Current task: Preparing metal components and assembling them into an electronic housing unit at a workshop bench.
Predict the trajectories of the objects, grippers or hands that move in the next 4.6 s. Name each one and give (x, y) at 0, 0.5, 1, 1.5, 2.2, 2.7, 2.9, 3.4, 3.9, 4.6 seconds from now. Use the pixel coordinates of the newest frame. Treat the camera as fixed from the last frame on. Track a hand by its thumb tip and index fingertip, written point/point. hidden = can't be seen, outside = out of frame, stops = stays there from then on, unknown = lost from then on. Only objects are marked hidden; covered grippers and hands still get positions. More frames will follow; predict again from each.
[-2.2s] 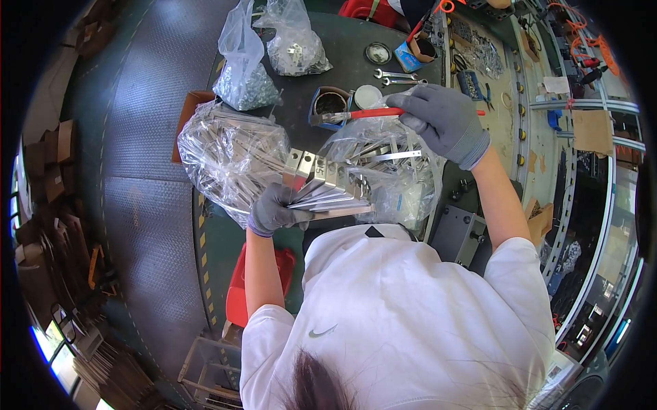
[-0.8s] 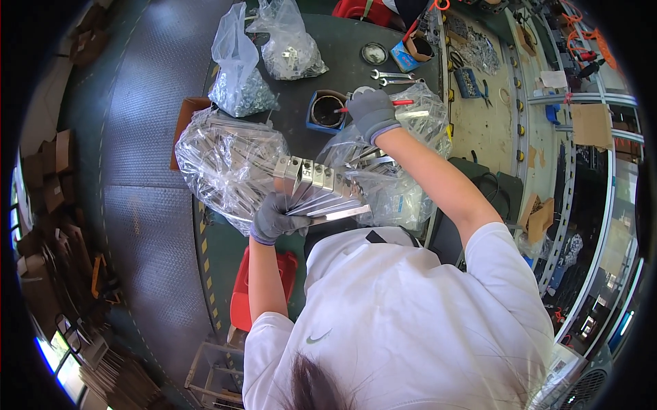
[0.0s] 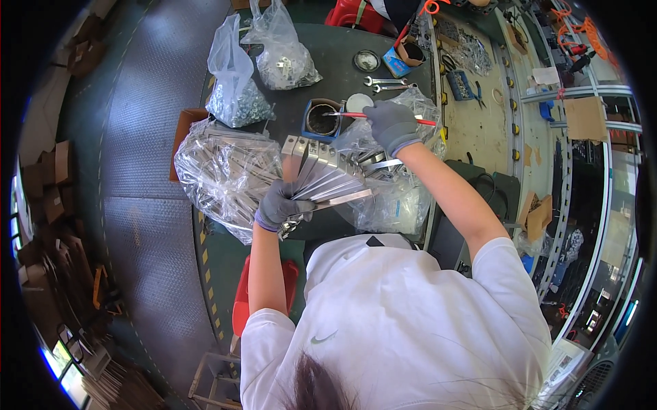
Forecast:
red-handled brush: (380, 117) (394, 123) (390, 142) (406, 133) (408, 135) (414, 96) (404, 104) (379, 89) (374, 124) (372, 112)
bunch of metal strips: (318, 176) (317, 180) (332, 186) (334, 193) (331, 194) (277, 191) (270, 192) stops
left hand: (311, 207)/(314, 202) (311, 209)/(311, 207) (319, 214)/(320, 211) (316, 220)/(318, 216) (313, 220)/(314, 217) (284, 218)/(276, 217) (274, 223)/(269, 218) (270, 221)/(274, 209) (271, 217)/(272, 212) (275, 217)/(280, 205)
right hand: (372, 118)/(371, 116) (393, 123)/(390, 118) (393, 149)/(387, 133) (407, 142)/(401, 127) (405, 147)/(398, 132) (418, 107)/(414, 99) (403, 103)/(392, 101) (366, 95)/(369, 91) (364, 118)/(370, 116) (372, 116)/(375, 114)

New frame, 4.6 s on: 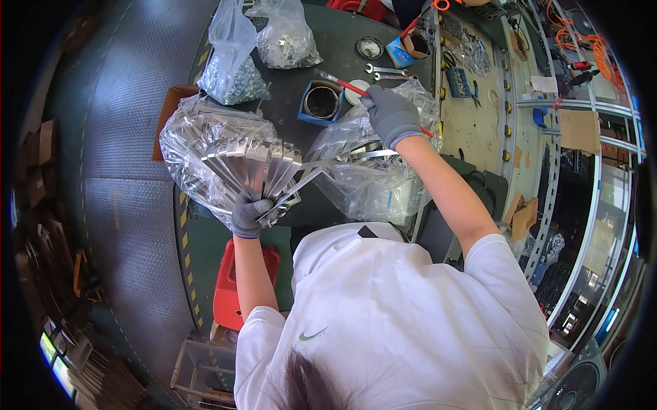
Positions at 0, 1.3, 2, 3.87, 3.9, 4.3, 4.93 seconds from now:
bunch of metal strips: (259, 172) (298, 148) (472, 299) (428, 326) (430, 331) stops
gray electronic housing unit: (460, 237) (460, 237) (460, 237) (443, 241) (439, 234) (425, 221) (418, 278)
green conveyor pallet: (466, 199) (466, 199) (466, 199) (466, 199) (466, 199) (467, 253) (458, 278)
left hand: (266, 202)/(271, 190) (297, 193)/(302, 185) (439, 300)/(442, 290) (463, 252)/(468, 243) (466, 239)/(472, 227) (460, 203)/(457, 189) (449, 263)/(453, 253)
right hand: (373, 103)/(377, 101) (373, 169)/(374, 155) (453, 301)/(457, 279) (407, 308)/(405, 307) (410, 305)/(411, 304) (402, 279)/(416, 269) (387, 311)/(401, 304)

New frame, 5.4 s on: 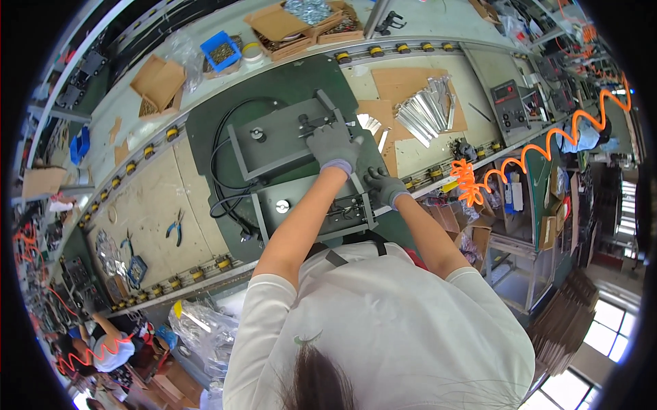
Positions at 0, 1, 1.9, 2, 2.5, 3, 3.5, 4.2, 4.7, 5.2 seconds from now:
gray electronic housing unit: (316, 210) (316, 210) (316, 210) (316, 210) (325, 205) (332, 204) (349, 210) (345, 183) (334, 191) (391, 173)
gray electronic housing unit: (287, 138) (290, 94) (280, 123) (273, 123) (266, 125) stops
left hand: (355, 140)/(336, 126) (247, 100)/(260, 89) (219, 145)/(231, 132) (217, 155)/(223, 157) (283, 212)/(269, 202) (286, 213)/(277, 195) (291, 217)/(296, 196) (268, 193)/(255, 181) (294, 198)/(305, 195) (433, 214)/(409, 164)
right hand: (373, 192)/(366, 177) (375, 192)/(367, 178) (255, 132)/(263, 122) (232, 140)/(239, 130) (317, 148)/(314, 129) (383, 189)/(376, 193) (421, 177)/(406, 168) (332, 217)/(356, 206) (351, 197)/(354, 190) (454, 169)/(438, 165)

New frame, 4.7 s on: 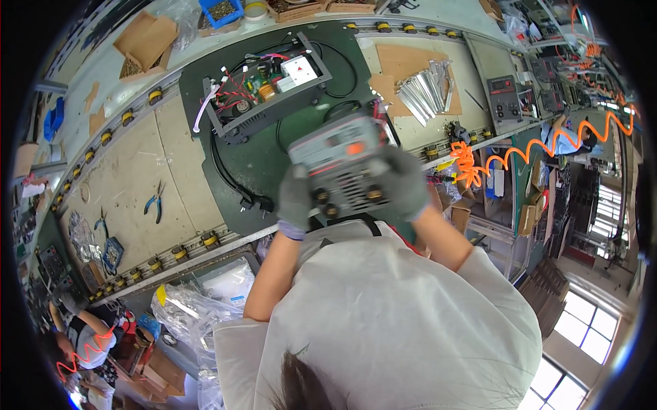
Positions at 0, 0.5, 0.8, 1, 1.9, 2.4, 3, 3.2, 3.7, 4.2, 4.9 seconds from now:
gray electronic housing unit: (343, 162) (393, 148) (392, 151) (398, 153) (319, 158) (316, 154) (315, 159) (315, 159) (324, 154) (333, 153) (337, 154)
left hand: (301, 166)/(310, 164) (449, 192)/(427, 141) (450, 200)/(425, 147) (392, 172)/(376, 135) (244, 178)/(237, 164) (279, 174)/(273, 162) (250, 180)/(247, 178) (253, 181)/(250, 181) (279, 131)/(267, 126) (298, 192)/(281, 176) (271, 140)/(257, 124)
right hand: (371, 168)/(372, 161) (460, 151)/(443, 145) (458, 153)/(442, 146) (451, 150)/(440, 149) (342, 186)/(337, 176) (327, 144)/(322, 124) (284, 156)/(273, 146) (280, 153)/(274, 144) (303, 131)/(307, 124) (316, 150)/(311, 145) (297, 153)/(291, 149)

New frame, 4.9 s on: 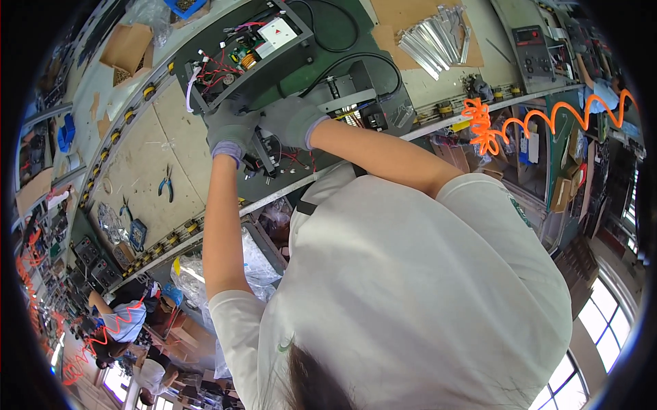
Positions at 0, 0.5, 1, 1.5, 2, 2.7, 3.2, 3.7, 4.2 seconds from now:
gray electronic housing unit: (318, 121) (312, 128) (306, 127) (307, 127) (306, 128) (300, 128) (311, 118) (313, 131) (317, 129)
left hand: (249, 116)/(235, 103) (242, 122)/(240, 116) (235, 123)/(235, 117) (237, 124)/(236, 116) (241, 121)/(237, 116) (259, 173)/(241, 149) (272, 157)/(258, 146) (266, 156)/(266, 160) (274, 127)/(268, 112)
right hand: (276, 126)/(271, 122) (278, 131)/(252, 118) (280, 135)/(242, 141) (258, 158)/(248, 146) (281, 161)/(273, 155) (373, 116)/(381, 95) (371, 112)/(376, 75) (358, 82)/(364, 75) (298, 114)/(294, 103)

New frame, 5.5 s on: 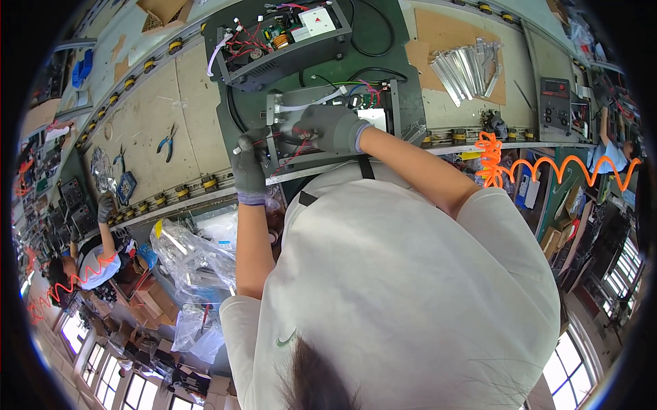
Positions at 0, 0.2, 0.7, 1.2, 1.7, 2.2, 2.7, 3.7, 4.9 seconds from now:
left hand: (244, 136)/(262, 132) (240, 140)/(261, 133) (243, 135)/(261, 135) (265, 139)/(275, 139) (255, 141)/(266, 140) (236, 142)/(248, 137) (258, 137)/(270, 140) (292, 134)/(286, 126) (276, 137)/(265, 133)
right hand: (313, 140)/(303, 132) (304, 143)/(293, 133) (304, 144)/(296, 136) (307, 135)/(303, 130) (319, 120)/(316, 115) (306, 151)/(298, 142) (305, 141)/(298, 130) (309, 130)/(307, 122) (298, 114)/(303, 110)

